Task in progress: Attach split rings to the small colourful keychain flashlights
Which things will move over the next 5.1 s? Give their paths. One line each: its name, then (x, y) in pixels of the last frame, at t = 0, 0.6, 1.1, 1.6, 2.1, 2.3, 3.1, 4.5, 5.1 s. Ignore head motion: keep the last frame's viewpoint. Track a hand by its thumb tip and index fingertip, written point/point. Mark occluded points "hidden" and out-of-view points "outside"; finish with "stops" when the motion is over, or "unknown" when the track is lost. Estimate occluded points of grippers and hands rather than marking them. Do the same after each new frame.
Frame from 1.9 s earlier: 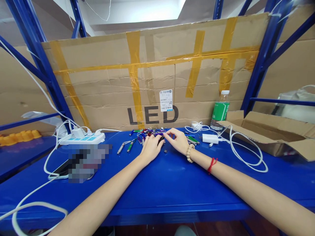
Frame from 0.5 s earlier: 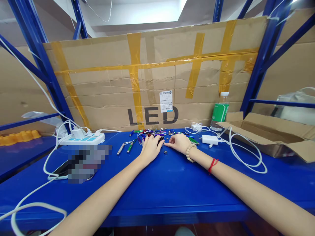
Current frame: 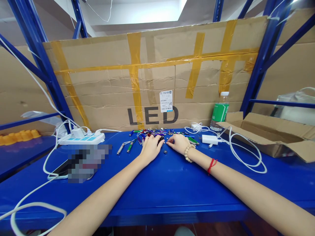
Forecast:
left hand: (164, 140)/(162, 140) (164, 140)/(162, 140) (164, 140)/(163, 140) (164, 141)/(163, 139) (163, 140)/(162, 139) (162, 139)/(161, 139) (157, 135)/(155, 136) (158, 137)/(160, 134) (160, 139)/(162, 136)
right hand: (167, 142)/(168, 144) (167, 142)/(170, 144) (165, 135)/(166, 135) (164, 135)/(163, 136) (164, 134)/(164, 137) (170, 131)/(167, 130) (167, 141)/(169, 134) (166, 143)/(163, 141) (166, 135)/(163, 132)

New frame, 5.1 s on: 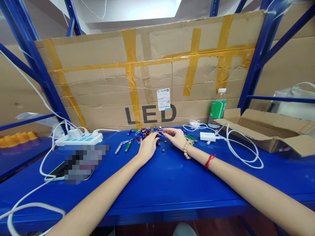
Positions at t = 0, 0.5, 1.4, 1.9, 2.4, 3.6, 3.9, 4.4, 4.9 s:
left hand: (158, 137)/(160, 134) (157, 137)/(160, 133) (159, 139)/(162, 135) (159, 138)/(162, 136) (160, 138)/(163, 138) (161, 142)/(163, 142) (160, 142)/(162, 143) (160, 139)/(164, 137) (160, 139)/(164, 136)
right hand: (163, 134)/(161, 130) (162, 136)/(161, 132) (162, 135)/(160, 133) (161, 136)/(160, 133) (161, 139)/(160, 135) (162, 141)/(164, 142) (161, 140)/(164, 143) (160, 137)/(163, 141) (162, 138)/(163, 139)

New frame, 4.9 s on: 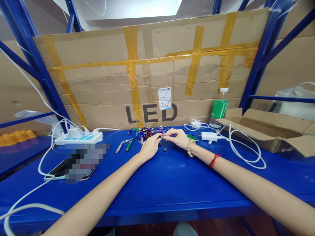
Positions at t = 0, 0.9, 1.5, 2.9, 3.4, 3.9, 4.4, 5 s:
left hand: (161, 138)/(165, 135) (163, 142)/(165, 142) (161, 139)/(163, 138) (161, 138)/(166, 136) (163, 140)/(166, 141) (164, 142)/(165, 142) (163, 139)/(164, 138) (160, 135)/(163, 135)
right hand: (163, 138)/(164, 138) (164, 142)/(168, 143) (162, 137)/(165, 139) (162, 136)/(163, 136) (165, 140)/(165, 138) (160, 140)/(169, 145) (164, 131)/(164, 145) (163, 133)/(162, 133)

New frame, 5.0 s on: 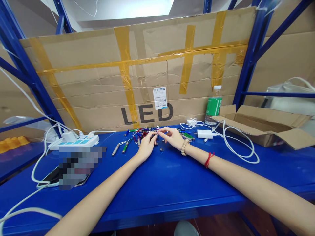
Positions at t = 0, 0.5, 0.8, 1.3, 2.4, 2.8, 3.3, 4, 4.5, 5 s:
black keychain flashlight: (155, 135) (156, 137) (155, 137) (157, 140) (159, 141) (158, 141) (157, 141) (156, 138) (157, 139) (158, 141)
small metal split ring: (157, 132) (159, 136) (160, 136) (161, 138) (162, 139) (161, 140) (160, 138) (159, 135) (160, 137) (161, 140)
left hand: (156, 136)/(159, 135) (158, 137)/(161, 137) (159, 138)/(160, 138) (161, 140)/(163, 139) (162, 142)/(164, 143) (160, 142)/(163, 143) (162, 142)/(161, 143) (160, 138)/(161, 139) (161, 140)/(161, 141) (161, 142)/(162, 142)
right hand: (158, 133)/(158, 133) (160, 138)/(157, 135) (161, 138)/(159, 136) (162, 140)/(161, 138) (163, 141)/(165, 141) (161, 141)/(164, 141) (158, 139)/(164, 142) (159, 135)/(160, 136) (160, 139)/(160, 138) (161, 141)/(162, 140)

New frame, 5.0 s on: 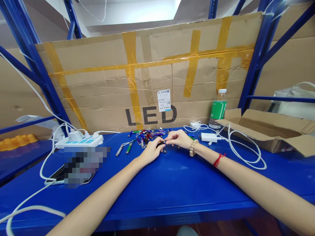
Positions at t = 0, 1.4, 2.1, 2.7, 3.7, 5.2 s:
right hand: (165, 143)/(166, 142) (162, 140)/(168, 144) (161, 138)/(168, 143) (164, 141)/(164, 139) (164, 145)/(168, 144) (163, 140)/(166, 142)

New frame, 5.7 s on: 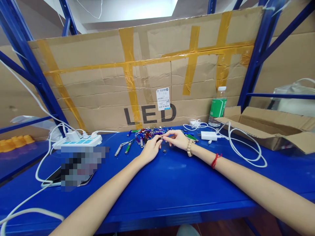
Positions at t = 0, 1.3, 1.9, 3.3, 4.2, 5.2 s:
black keychain flashlight: (159, 139) (162, 142) (162, 143) (160, 139) (160, 138) (154, 144)
small metal split ring: (162, 136) (165, 142) (165, 143) (162, 137) (162, 136) hidden
left hand: (162, 139)/(164, 141) (164, 144)/(165, 148) (164, 145)/(166, 147) (162, 141)/(164, 144) (162, 139)/(164, 142) unknown
right hand: (162, 138)/(162, 138) (166, 144)/(167, 143) (165, 146)/(169, 144) (161, 139)/(164, 140) (161, 136)/(163, 139) (163, 140)/(161, 138)

